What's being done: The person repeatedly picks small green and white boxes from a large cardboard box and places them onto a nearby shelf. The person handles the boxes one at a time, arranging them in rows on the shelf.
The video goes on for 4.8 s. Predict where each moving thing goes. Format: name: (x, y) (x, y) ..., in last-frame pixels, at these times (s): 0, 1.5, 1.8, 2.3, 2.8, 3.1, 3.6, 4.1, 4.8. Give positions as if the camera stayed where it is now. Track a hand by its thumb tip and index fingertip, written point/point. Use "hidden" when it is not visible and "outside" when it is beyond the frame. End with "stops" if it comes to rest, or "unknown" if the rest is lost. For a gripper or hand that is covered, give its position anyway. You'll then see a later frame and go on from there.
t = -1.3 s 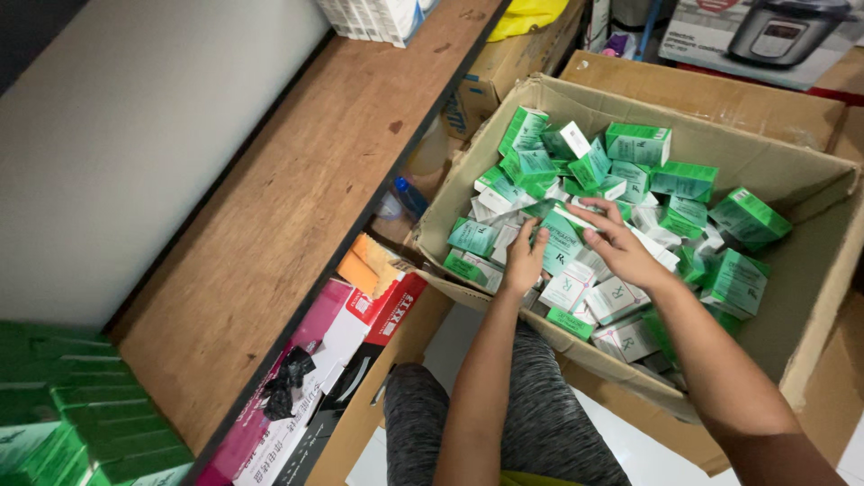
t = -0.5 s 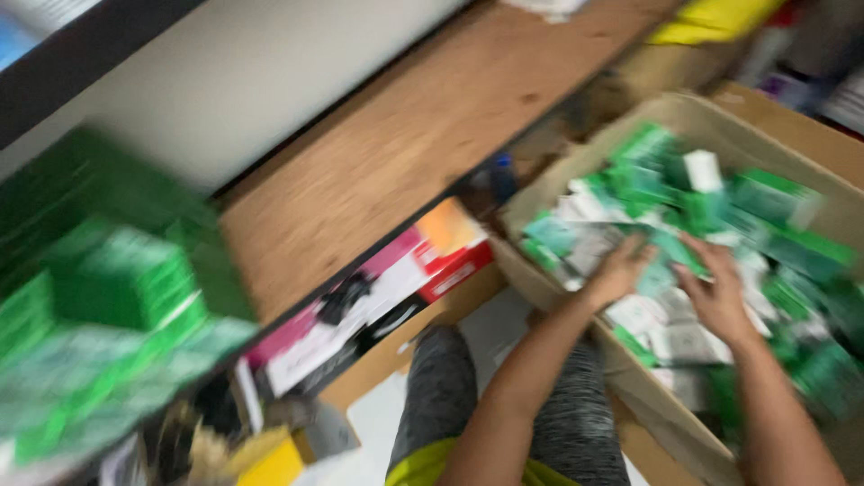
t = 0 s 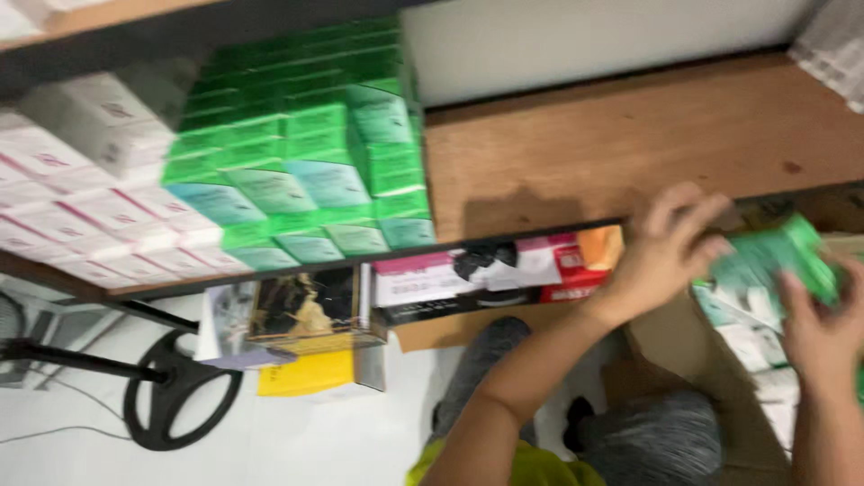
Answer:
left hand: (722, 257)/(714, 216) (808, 380)/(850, 353) (788, 386)/(811, 362) (803, 387)/(829, 357) (798, 383)/(823, 354) (800, 386)/(824, 354) (834, 395)/outside (835, 414)/outside (832, 408)/outside
right hand: (777, 282)/(806, 269) outside (811, 427)/(830, 424) outside outside outside outside outside outside

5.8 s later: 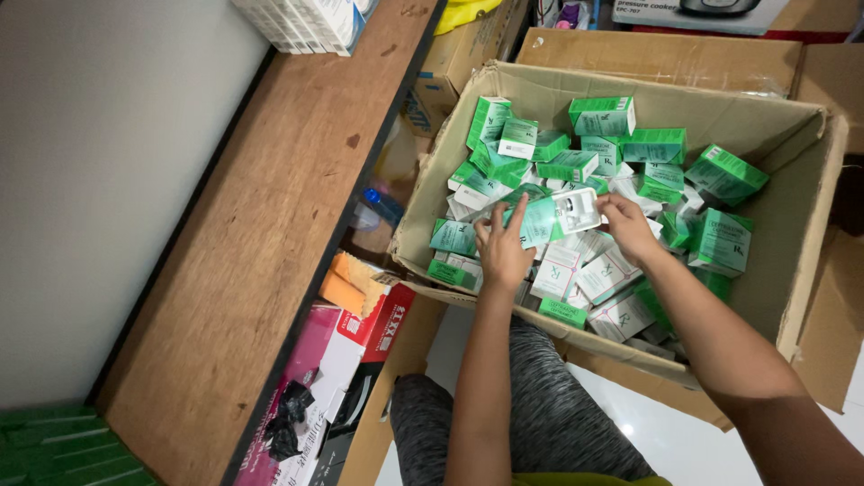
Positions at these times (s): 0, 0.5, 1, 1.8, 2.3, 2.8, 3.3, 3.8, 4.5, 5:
green and white medicine box: (539, 221) (534, 222) (538, 224) (543, 225) (529, 208) (197, 398) outside hidden hidden hidden
green and white medicine box: (660, 182) (660, 182) (660, 182) (660, 182) (660, 182) (660, 182) (660, 182) (660, 182) (664, 180) (568, 204)
left hand: (533, 252)/(525, 197) (527, 251)/(522, 201) (544, 254)/(520, 203) (551, 255)/(529, 202) (535, 243)/(501, 197) outside outside (431, 236)/(413, 219) (541, 225)/(542, 206) (558, 247)/(549, 193)
right hand: (602, 205)/(593, 207) (597, 204)/(591, 207) (584, 213)/(583, 190) (565, 230)/(564, 204) (563, 221)/(562, 194) (207, 390)/(182, 374) outside (557, 201)/(549, 193) (639, 197)/(688, 172) (581, 244)/(576, 189)

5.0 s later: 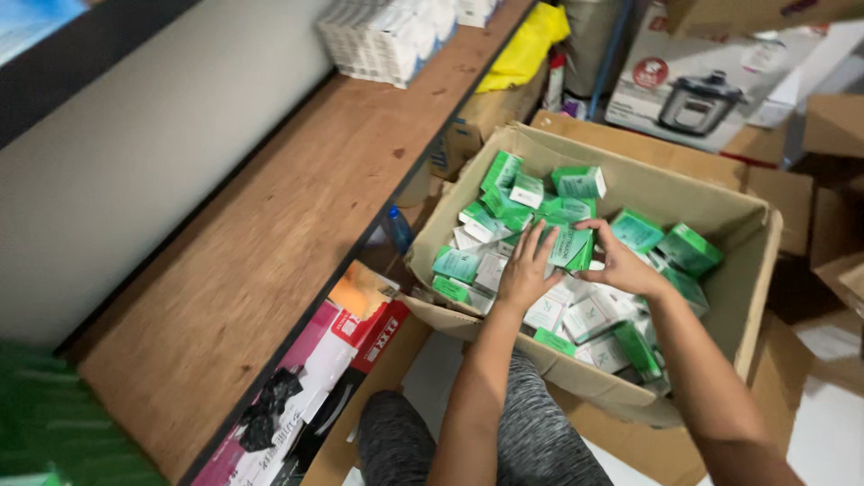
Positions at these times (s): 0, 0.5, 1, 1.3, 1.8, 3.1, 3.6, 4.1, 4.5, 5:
green and white medicine box: (570, 247) (565, 258) (560, 260) (558, 260) (552, 261) (545, 259) (551, 262) (552, 260) (539, 252) (539, 248)
left hand: (560, 278)/(557, 228) (539, 274)/(562, 238) (532, 273)/(563, 242) (534, 279)/(556, 240) (552, 287)/(548, 238) (541, 285)/(532, 239) (555, 290)/(542, 239) (564, 292)/(541, 240) (558, 275)/(527, 233) (555, 277)/(522, 228)
right hand: (580, 276)/(579, 228) (583, 272)/(582, 239) (584, 273)/(580, 243) (587, 267)/(586, 241) (594, 248)/(591, 242) (608, 251)/(601, 251) (580, 266)/(574, 257) (576, 259)/(580, 251) (561, 261)/(554, 243) (554, 267)/(556, 247)

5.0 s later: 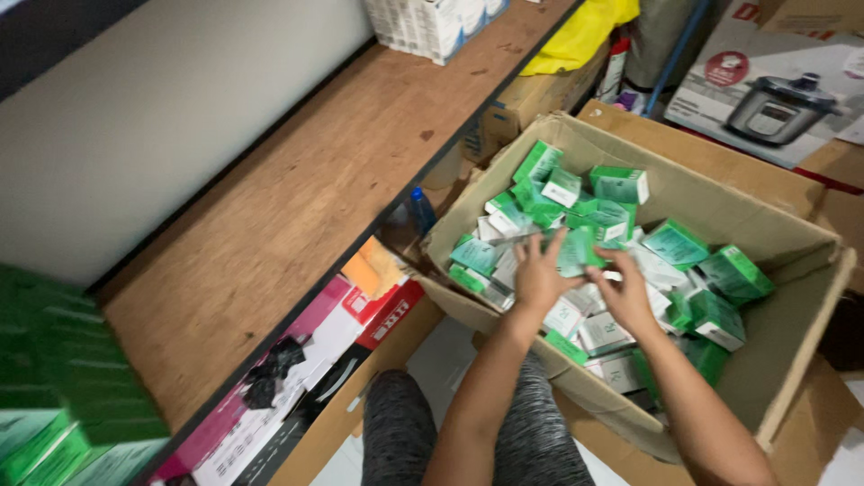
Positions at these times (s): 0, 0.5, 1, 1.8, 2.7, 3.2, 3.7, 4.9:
green and white medicine box: (578, 251) (436, 259) (22, 427) hidden hidden hidden hidden hidden
green and white medicine box: hidden hidden hidden (608, 270) (574, 236) (591, 267) (587, 269) (577, 269)
left hand: (589, 283)/(564, 228) (379, 278)/(337, 265) (115, 436)/(45, 460) (575, 236)/(562, 208) (591, 256)/(562, 223) (580, 287)/(577, 243) (588, 296)/(587, 241) (564, 299)/(574, 244)
right hand: (591, 273)/(597, 253) (467, 261)/(473, 244) (63, 408)/outside (620, 267)/(622, 254) (582, 272)/(599, 256) (596, 269)/(607, 251) (622, 256)/(614, 258) (602, 271)/(600, 267)

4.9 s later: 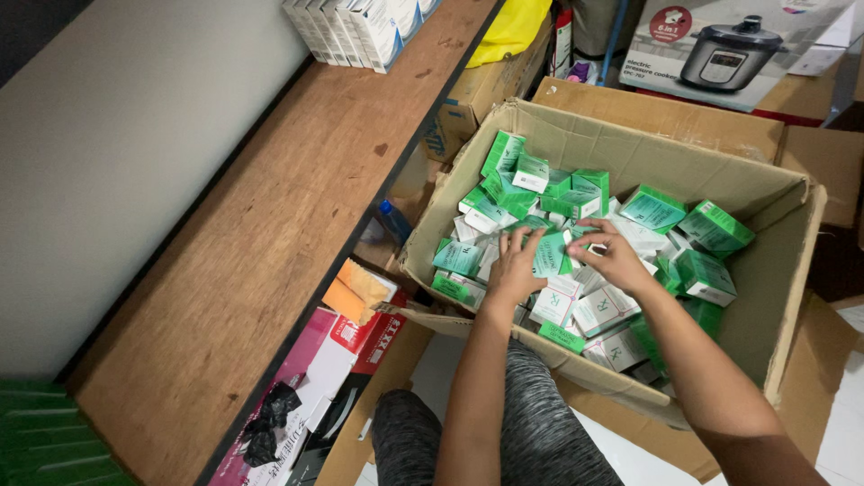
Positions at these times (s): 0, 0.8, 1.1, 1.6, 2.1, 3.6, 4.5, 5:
green and white medicine box: (549, 254) (556, 253) (556, 254) (545, 252) (531, 230) (545, 233) (555, 235) (525, 222)
left hand: (542, 286)/(542, 230) (547, 285)/(548, 232) (547, 289)/(547, 236) (543, 284)/(536, 232) (523, 254)/(514, 213) (527, 227)/(536, 205) (528, 261)/(546, 210) (499, 242)/(512, 198)
right hand: (573, 252)/(570, 249) (579, 252)/(573, 253) (580, 249)/(577, 251) (606, 229)/(604, 228) (633, 220)/(625, 225) (589, 261)/(558, 231) (578, 240)/(571, 236) (584, 244)/(587, 244)

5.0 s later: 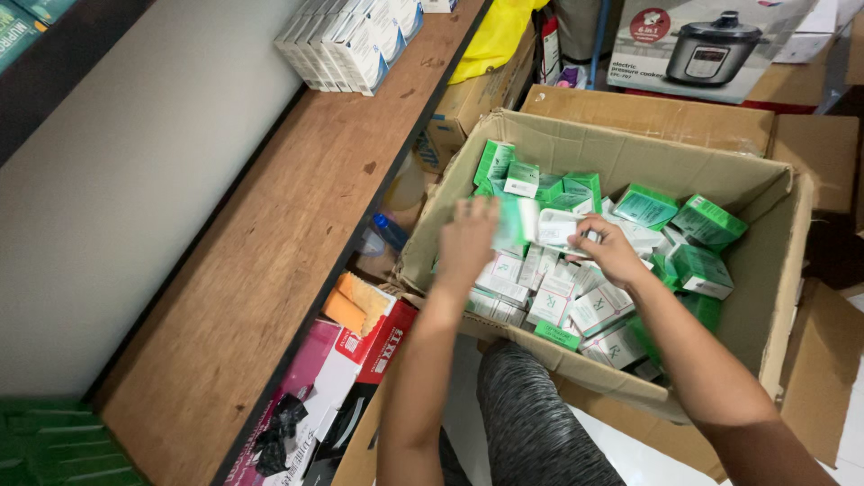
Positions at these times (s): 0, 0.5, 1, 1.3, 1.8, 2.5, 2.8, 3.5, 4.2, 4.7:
green and white medicine box: (510, 223) (501, 232) (513, 252) (520, 252) (531, 256) (537, 261) (537, 261) (532, 259) (539, 270) (543, 268)
white plastic tray with vial: (563, 231) (578, 228) (570, 223) (573, 223) (575, 226) (577, 223) (581, 221) (571, 228) (565, 260) (562, 259)
left hand: (486, 245)/(494, 201) (499, 266)/(478, 216) (525, 274)/(522, 240) (525, 275)/(512, 226) (540, 283)/(522, 229) (542, 283)/(535, 243) (547, 285)/(550, 259) (536, 282)/(546, 260) (544, 298)/(568, 290) (546, 299)/(569, 290)
right hand: (573, 240)/(576, 240) (585, 234)/(596, 207) (578, 235)/(588, 210) (582, 231)/(593, 210) (585, 237)/(593, 215) (585, 231)/(594, 212) (588, 230)/(598, 211) (577, 239)/(588, 221) (574, 266)/(571, 249) (553, 265)/(559, 247)

